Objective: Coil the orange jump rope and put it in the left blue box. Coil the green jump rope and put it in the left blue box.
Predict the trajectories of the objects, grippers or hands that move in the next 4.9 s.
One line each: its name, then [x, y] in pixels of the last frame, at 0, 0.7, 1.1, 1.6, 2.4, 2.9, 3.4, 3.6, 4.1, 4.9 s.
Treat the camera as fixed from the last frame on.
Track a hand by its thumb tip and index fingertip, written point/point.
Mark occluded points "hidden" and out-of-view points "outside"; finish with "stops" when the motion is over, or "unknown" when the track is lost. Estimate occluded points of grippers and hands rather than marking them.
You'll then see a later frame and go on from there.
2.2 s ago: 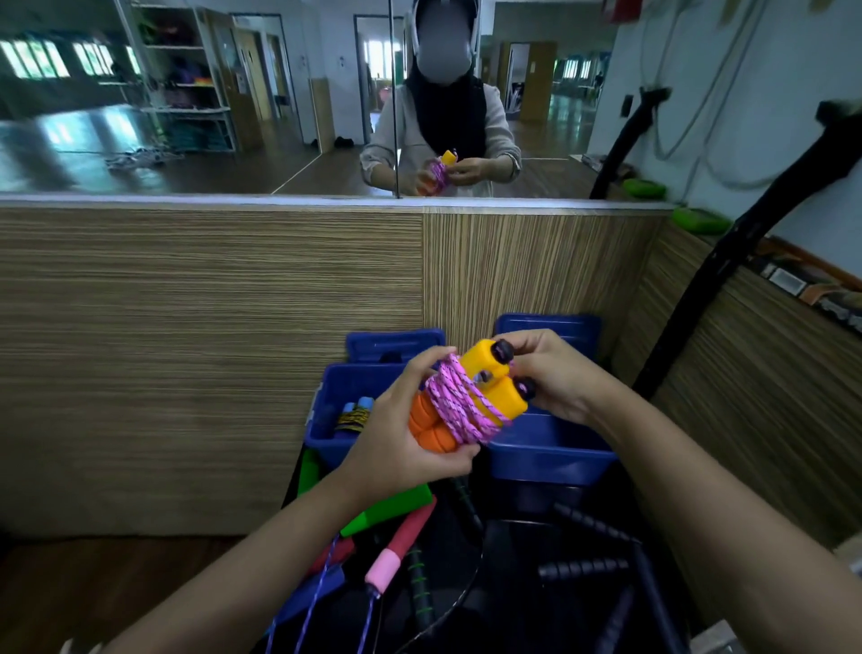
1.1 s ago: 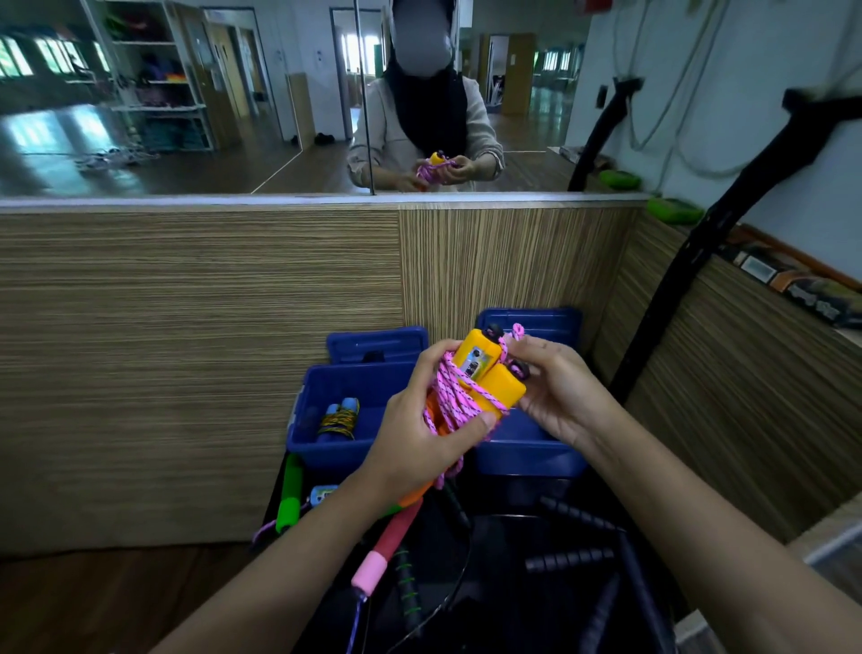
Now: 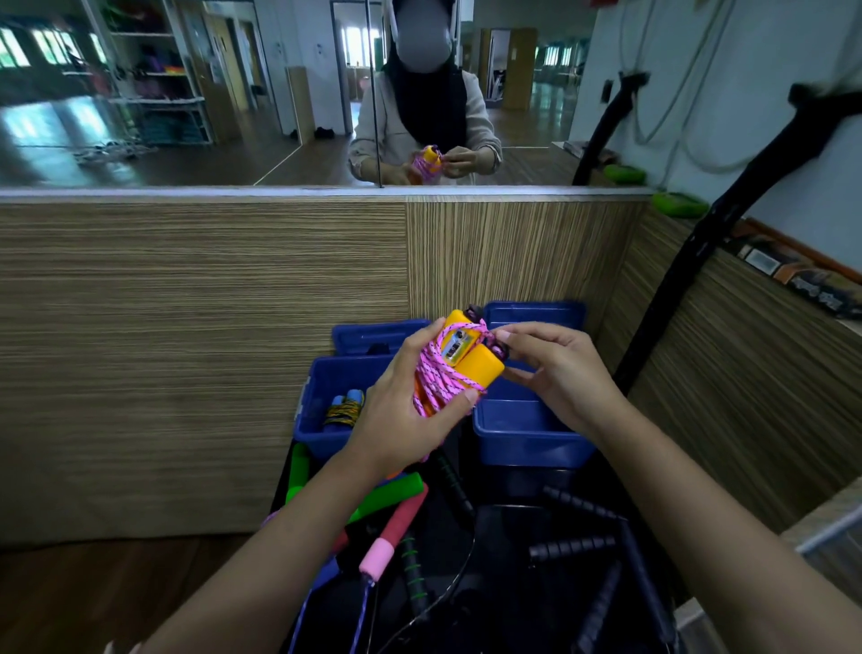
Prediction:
orange jump rope with pink cord: [451, 369] [460, 363] [471, 370] [461, 371] [470, 388] [459, 386] [444, 392] [414, 380] [376, 415] [377, 416]
left hand: [477, 394]/[447, 322] [486, 374]/[456, 306] [484, 368]/[467, 318] [445, 340]/[443, 320] [455, 362]/[452, 345] [445, 360]/[433, 340] [433, 369]/[419, 344] [395, 353]/[383, 334] [335, 409]/[328, 396] [332, 406]/[328, 398]
right hand: [502, 337]/[490, 336] [481, 350]/[485, 328] [481, 344]/[488, 347] [451, 395]/[481, 344] [460, 414]/[499, 345] [459, 465]/[482, 339] [438, 423]/[455, 351] [420, 387]/[431, 349] [375, 420]/[380, 402] [377, 417]/[382, 414]

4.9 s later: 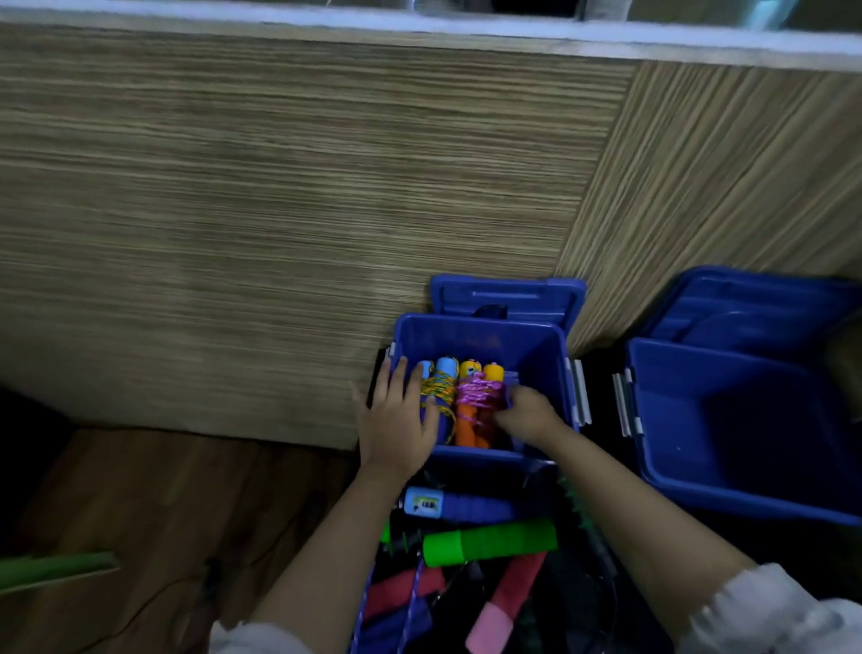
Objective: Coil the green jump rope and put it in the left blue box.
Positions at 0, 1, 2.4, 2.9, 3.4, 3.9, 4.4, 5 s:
orange jump rope with pink cord: [478, 402] [500, 413] stops
green jump rope with blue cord: [488, 543] [473, 539] [629, 598] [638, 620] [640, 613] [638, 616] [644, 637] [686, 632]
left hand: [428, 400]/[418, 378] [423, 555]/[415, 522] [620, 633]/[619, 591] [623, 653]/[623, 610] [630, 650]/[622, 623] [622, 652]/[633, 592] [620, 632]/[680, 598] outside/[683, 585]
right hand: [486, 415]/[489, 407] [525, 563]/[511, 503] [687, 641]/[649, 591] outside/[683, 646] outside/[672, 624] outside/[679, 617] outside/[692, 625] outside/[732, 623]

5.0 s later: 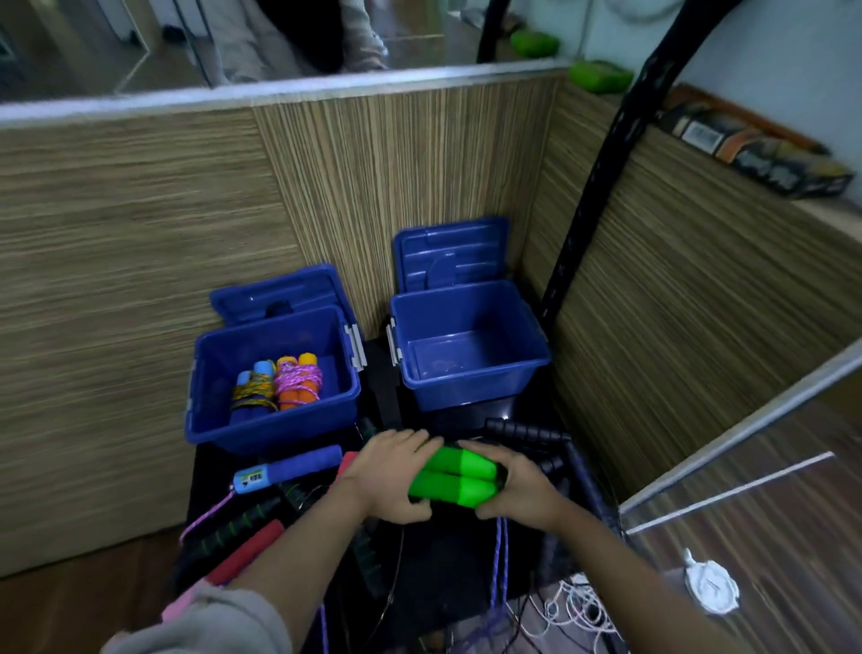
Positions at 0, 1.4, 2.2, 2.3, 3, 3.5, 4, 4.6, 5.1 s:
green jump rope with blue cord: [451, 477] [328, 279] [327, 271] [324, 271] [218, 305] [392, 392] [234, 363] [153, 234] [339, 393]
left hand: [426, 511]/[439, 445] [333, 252]/[307, 226] [351, 274]/[308, 213] [343, 276]/[310, 222] [258, 349]/[254, 293] [389, 483]/[401, 335] [258, 401]/[246, 304] [184, 306]/[114, 178] [346, 498]/[297, 331]
right hand: [477, 524]/[456, 450] [365, 331]/[364, 348] [352, 337]/[377, 367] [350, 336]/[374, 368] [436, 344]/[418, 333] [335, 265]/[311, 265] [310, 427]/[324, 430] [288, 399]/[273, 418] [294, 312]/[294, 324]

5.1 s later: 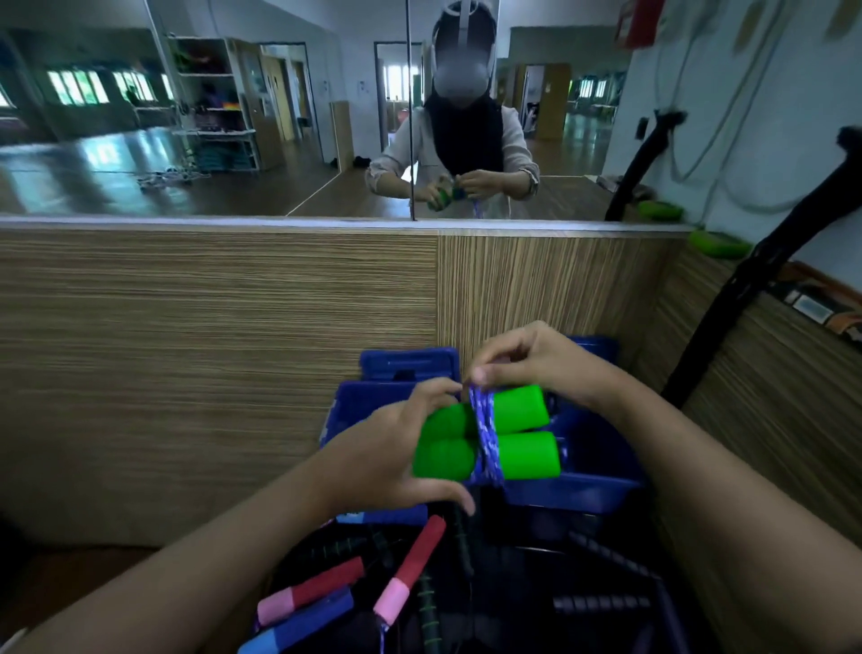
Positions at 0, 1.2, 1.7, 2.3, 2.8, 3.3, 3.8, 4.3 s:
green jump rope with blue cord: [485, 436] [354, 345] [468, 452] [463, 410] [481, 403] [486, 406] [510, 458] [476, 415]
left hand: [476, 512]/[464, 387] [377, 391]/[327, 338] [471, 494]/[454, 409] [480, 469]/[455, 367] [494, 458]/[469, 351] [493, 464]/[473, 340] [505, 505]/[525, 378] [486, 462]/[468, 362]
right hand: [468, 374]/[467, 382] [434, 456]/[436, 461] [454, 391]/[474, 391] [490, 395]/[490, 384] [502, 373]/[505, 368] [506, 362]/[502, 356] [494, 381]/[490, 379] [501, 383]/[504, 382]

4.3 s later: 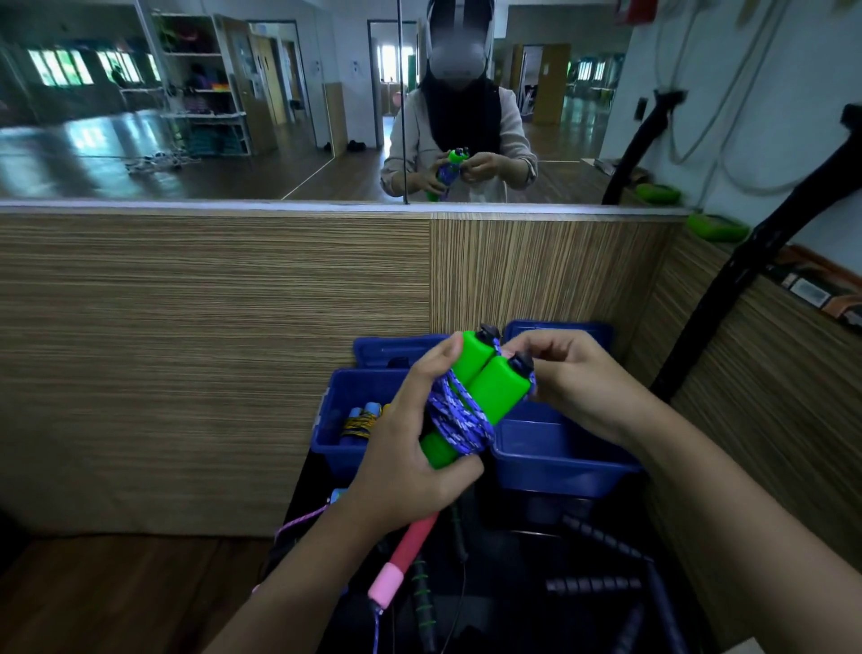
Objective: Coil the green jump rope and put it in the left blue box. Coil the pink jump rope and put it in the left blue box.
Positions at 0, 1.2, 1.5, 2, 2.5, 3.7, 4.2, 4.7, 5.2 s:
green jump rope with blue cord: [467, 402] [487, 428] [486, 415] [490, 425] [470, 425] [420, 403] [410, 416] [415, 421] [419, 420]
left hand: [477, 449]/[459, 348] [495, 475]/[507, 400] [496, 462]/[497, 399] [498, 465]/[488, 415] [489, 421]/[455, 374] [383, 399]/[379, 381] [387, 439]/[384, 403] [387, 438]/[387, 405] [357, 476]/[363, 452]
right hand: [492, 369]/[496, 367] [510, 388]/[520, 386] [512, 374]/[512, 380] [485, 406]/[493, 402] [488, 403]/[471, 392] [414, 413]/[438, 382] [412, 430]/[429, 404] [421, 433]/[419, 400] [403, 477]/[404, 440]

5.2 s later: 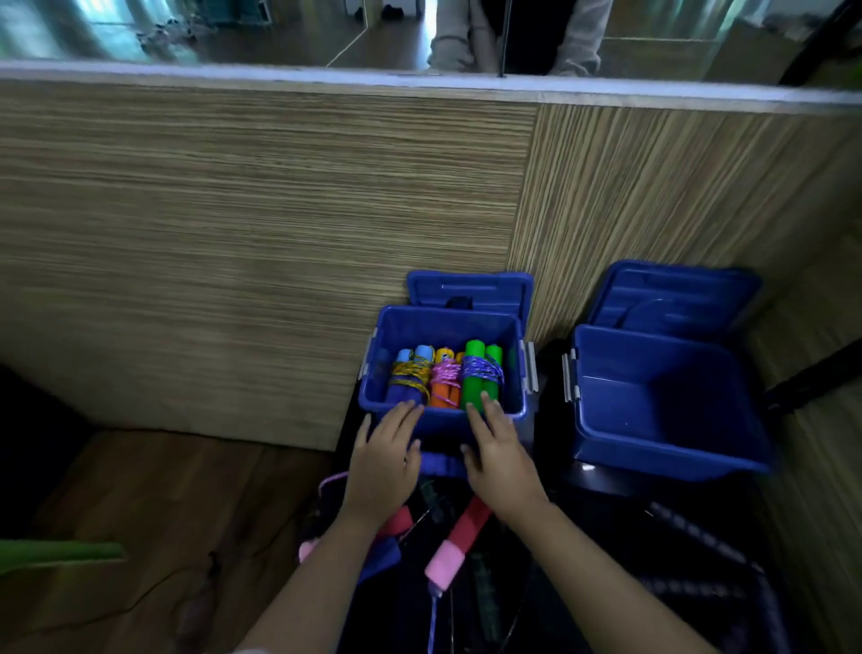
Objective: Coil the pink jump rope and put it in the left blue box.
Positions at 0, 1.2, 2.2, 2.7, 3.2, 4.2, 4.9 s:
pink jump rope with red grips: [457, 543] [444, 554] [515, 542] [547, 535] [544, 548] [564, 584] [595, 550]
left hand: [415, 444]/[420, 413] [255, 584]/[253, 556] [522, 561]/[492, 519] [556, 553]/[528, 521] [563, 579]/[536, 555] [583, 611]/[584, 536] [600, 581]/[606, 508]
right hand: [469, 449]/[471, 404] [432, 572]/[448, 507] [536, 586]/[534, 552] [582, 549]/[574, 534] [568, 624]/[576, 545] [592, 636]/[590, 543] [627, 600]/[625, 521]

